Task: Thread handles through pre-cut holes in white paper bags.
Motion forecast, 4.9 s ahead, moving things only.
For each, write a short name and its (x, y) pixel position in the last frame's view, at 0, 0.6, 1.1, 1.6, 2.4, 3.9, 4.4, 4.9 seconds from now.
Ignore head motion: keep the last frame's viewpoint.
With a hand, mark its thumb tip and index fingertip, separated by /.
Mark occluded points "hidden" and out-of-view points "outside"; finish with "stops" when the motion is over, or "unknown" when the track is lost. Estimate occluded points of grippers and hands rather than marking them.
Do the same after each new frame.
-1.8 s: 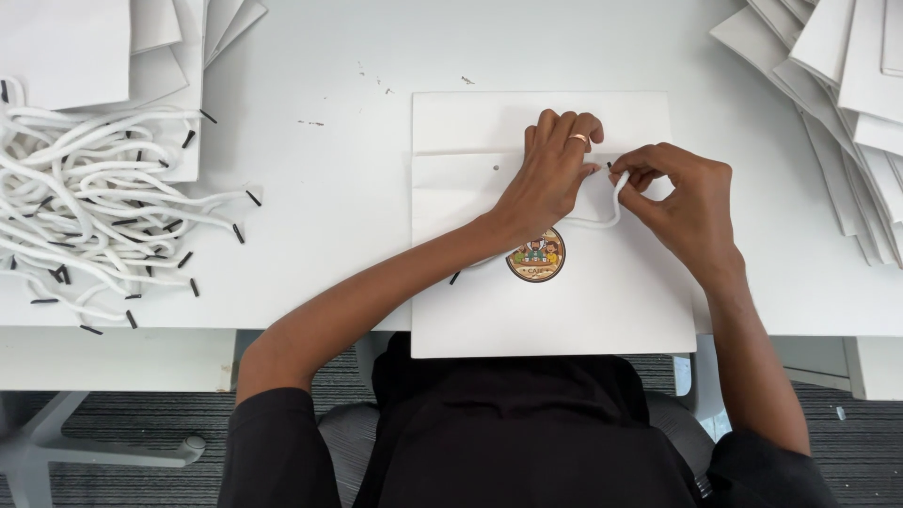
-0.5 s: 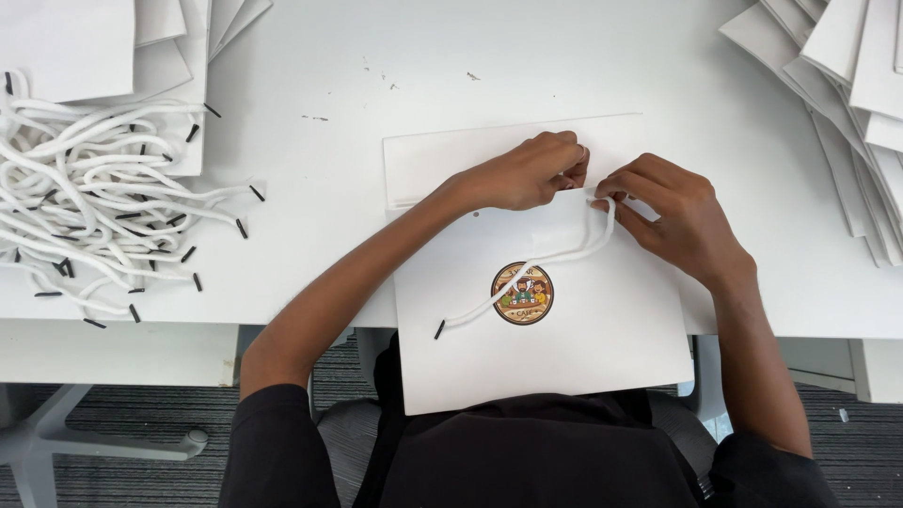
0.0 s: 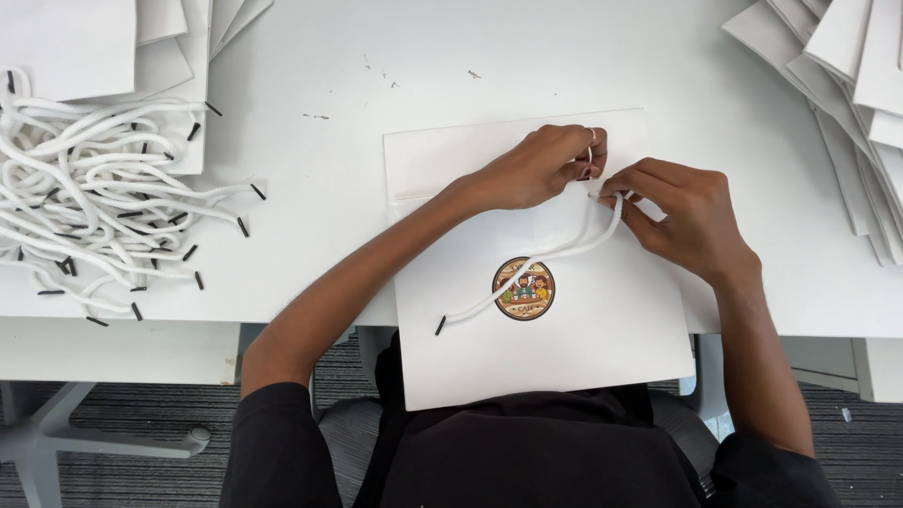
white paper bag with round logo: (535, 262) (553, 251) stops
white cord handle with black tips: (562, 253) (587, 238) (592, 227) (614, 235) (611, 230) (583, 239) (575, 242) (584, 240)
left hand: (586, 167)/(583, 171) (542, 149)/(550, 157) (475, 192)/(479, 192) (486, 197)/(489, 202) (475, 208)/(505, 206) (436, 184)/(438, 173) (224, 189)/(222, 174) (163, 208)/(93, 149)
right hand: (622, 198)/(612, 191) (652, 174)/(638, 173) (506, 336)/(460, 316) (523, 267)/(526, 255) (502, 233)/(518, 222) (537, 227)/(536, 221) (534, 235)/(532, 223) (531, 236)/(532, 226)

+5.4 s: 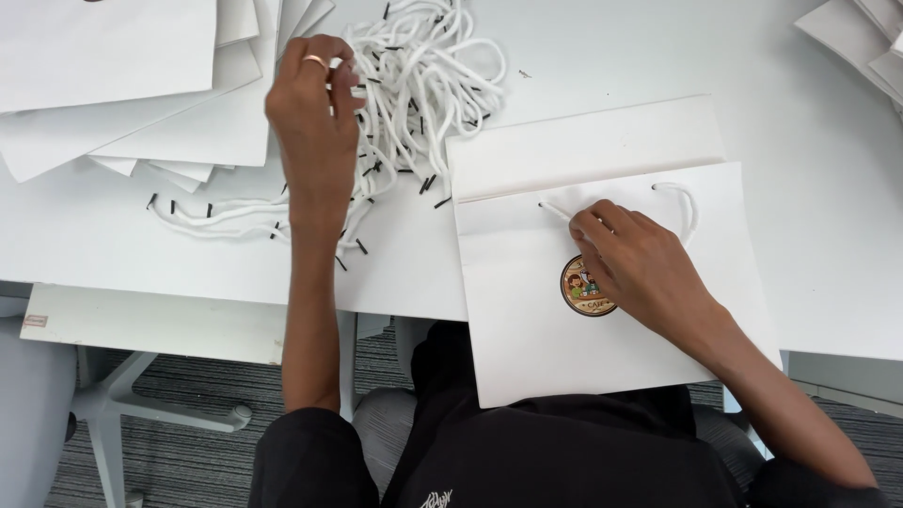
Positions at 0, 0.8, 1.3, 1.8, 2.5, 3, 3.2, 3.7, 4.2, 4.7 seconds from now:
white paper bag with round logo: (602, 255) (595, 253) (595, 253) (601, 258) (613, 274) stops
white cord handle with black tips: (642, 251) (649, 283) stops
bunch of white cords: (399, 99) (360, 95) (341, 74) (353, 93) stops
white cord handle with black tips: hidden (484, 60) (597, 99) (647, 83) (673, 124) (671, 149) (669, 148) (662, 154) (655, 164) (661, 158)
left hand: (347, 66)/(352, 51) (469, 83)/(464, 57) (392, 51)/(393, 37) (511, 184)/(504, 175) (532, 257)/(536, 230) (538, 271)/(546, 260) (538, 270)/(546, 259) (538, 267)/(543, 252) (524, 258)/(540, 245) (526, 259)/(541, 244)
right hand: (580, 249)/(581, 232) (502, 49)/(504, 53) (672, 65)/(665, 70) (636, 180)/(619, 173) (591, 171)/(584, 158) (577, 223)/(567, 217) (577, 230)/(568, 223) (580, 242)/(559, 225) (584, 227)/(575, 228) (597, 223)/(599, 223)

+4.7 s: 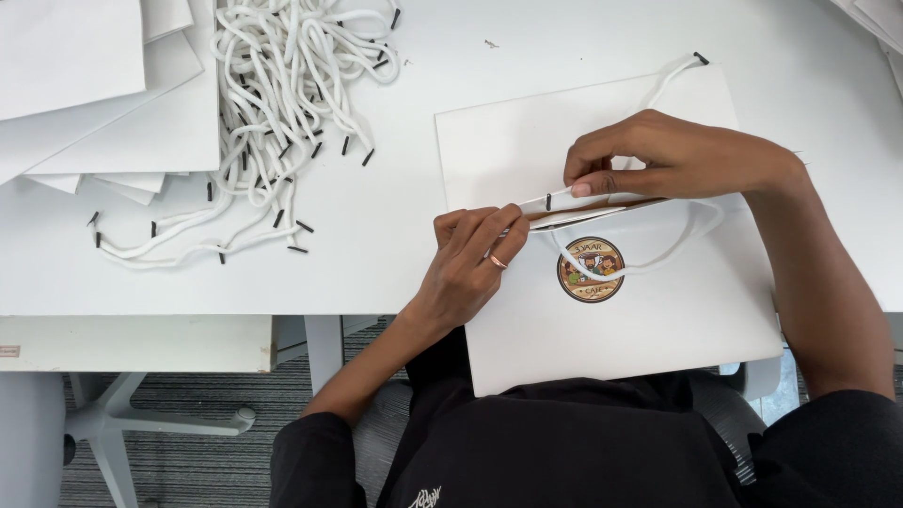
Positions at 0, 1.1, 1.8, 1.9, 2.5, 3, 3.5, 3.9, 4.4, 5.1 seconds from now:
white paper bag with round logo: (602, 244) (577, 255) (572, 253) (570, 255) (569, 253) stops
white cord handle with black tips: (638, 119) (607, 83) (580, 122) (574, 142) (580, 150) (582, 156) (581, 154) (580, 158) stops
left hand: (508, 242)/(522, 225) (559, 201)/(524, 159) (557, 233)/(615, 194) (564, 256)/(616, 213) (565, 284)/(616, 249) (546, 288)/(626, 242) (542, 287)/(622, 240) (535, 285)/(618, 241) (546, 294)/(617, 240) (542, 289)/(618, 239)
right hand: (577, 197)/(580, 196) (736, 23)/(736, 34) (668, 101)/(663, 109) (663, 141)/(655, 143) (660, 190)/(656, 177) (654, 200)/(658, 190) (651, 200)/(651, 194) (669, 198)/(668, 212) (645, 238)/(660, 214) (655, 234)/(652, 201)

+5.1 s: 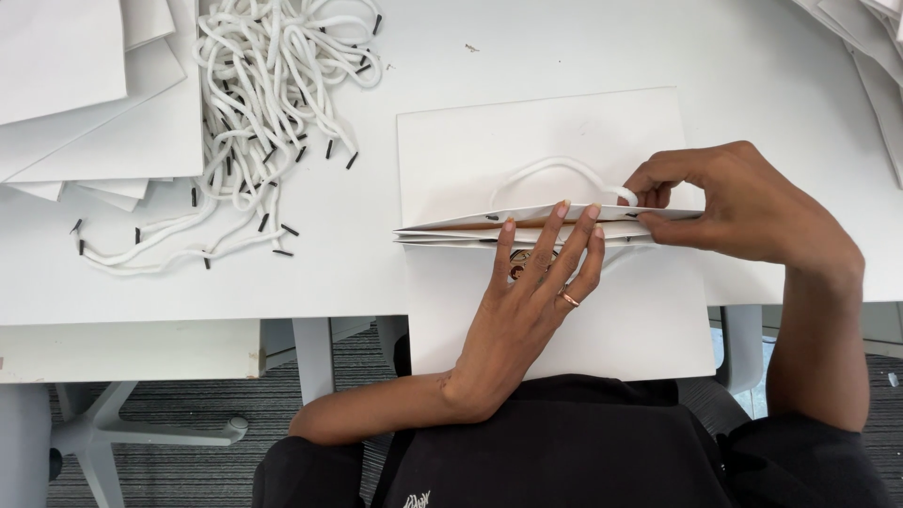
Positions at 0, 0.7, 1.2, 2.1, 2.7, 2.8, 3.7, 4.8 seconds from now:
white cord handle with black tips: (615, 255) (615, 255) (615, 255) (615, 255) (615, 255) (615, 255) (633, 62) (594, 49)
white cord handle with black tips: (557, 161) (554, 158) (554, 157) (551, 157) (659, 164) (690, 149) (629, 62) (574, 69)
left hand: (526, 287)/(599, 236) (519, 276)/(596, 229) (524, 276)/(600, 230) (522, 286)/(597, 236) (520, 261)/(565, 198) (534, 282)/(543, 190) (475, 194)/(469, 166) (472, 201)/(473, 161)
right hand: (636, 229)/(631, 196) (658, 230)/(648, 209) (646, 233)/(629, 216) (622, 201)/(619, 200) (705, 178)/(673, 151) (753, 189)/(721, 110) (656, 94)/(646, 64) (719, 163)/(756, 209)

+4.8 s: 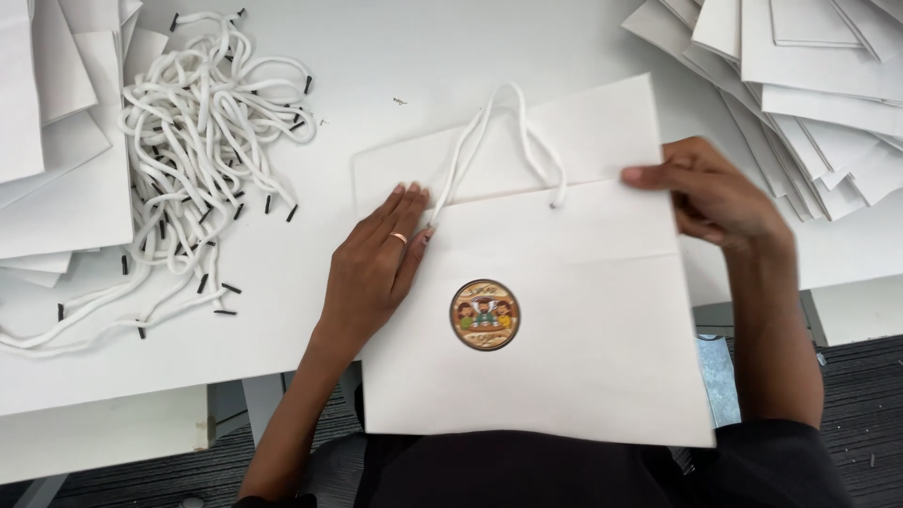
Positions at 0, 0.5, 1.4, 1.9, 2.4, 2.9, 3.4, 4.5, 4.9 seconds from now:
white paper bag with round logo: (17, 92) (17, 92) (17, 92) outside (251, 177) (542, 168) (482, 250) stops
white cord handle with black tips: hidden hidden hidden hidden hidden hidden hidden (467, 282) (514, 260)
left hand: (423, 232)/(419, 195) (444, 236)/(426, 192) (376, 195)/(360, 164) (20, 197)/outside (436, 245)/(441, 228) (351, 227)/(363, 185) (294, 208)/(296, 187) (492, 278)/(504, 264) (430, 227)/(426, 236)

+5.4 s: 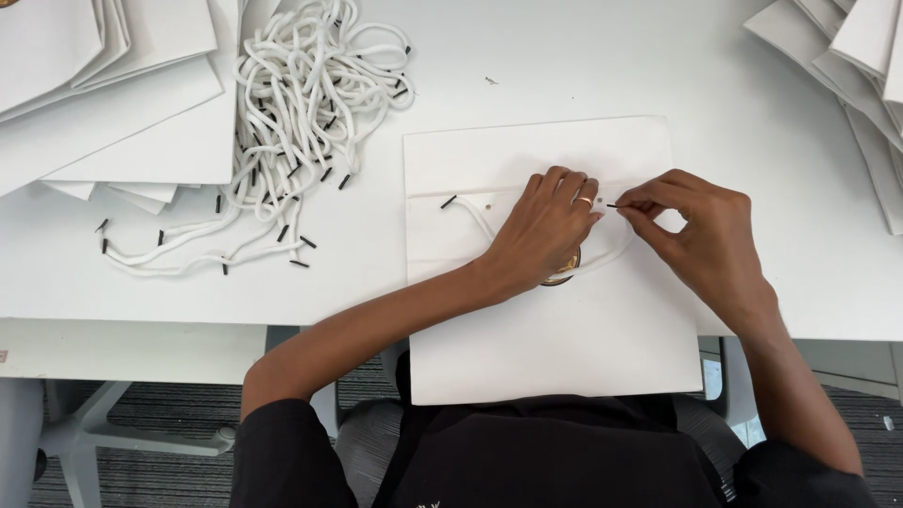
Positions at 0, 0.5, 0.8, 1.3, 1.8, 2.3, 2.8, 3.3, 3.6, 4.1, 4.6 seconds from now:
white paper bag with round logo: (547, 257) (548, 255) (547, 258) (548, 259) (550, 263) (568, 252) (573, 251) stops
white cord handle with black tips: (556, 277) (547, 273) (544, 282) (550, 287) (556, 282) (588, 267) (619, 278) (632, 282) (632, 281) (633, 272) (627, 268)
left hand: (594, 216)/(589, 186) (594, 194)/(595, 191) (587, 182)/(602, 187) (590, 195)/(593, 201) (594, 194)/(577, 202) (495, 210)/(491, 208) (511, 205)/(509, 207) (506, 242)/(522, 215) (505, 241)/(523, 217) (484, 265)/(510, 243) (490, 239)/(500, 212)
right hand: (629, 213)/(626, 198) (618, 211)/(628, 198) (619, 215)/(628, 196) (610, 225)/(630, 192) (635, 215)/(636, 188) (620, 232)/(598, 217) (518, 304)/(507, 287) (526, 252)/(530, 248) (530, 249)/(533, 246) (526, 255)/(539, 251) (527, 253)/(536, 245)

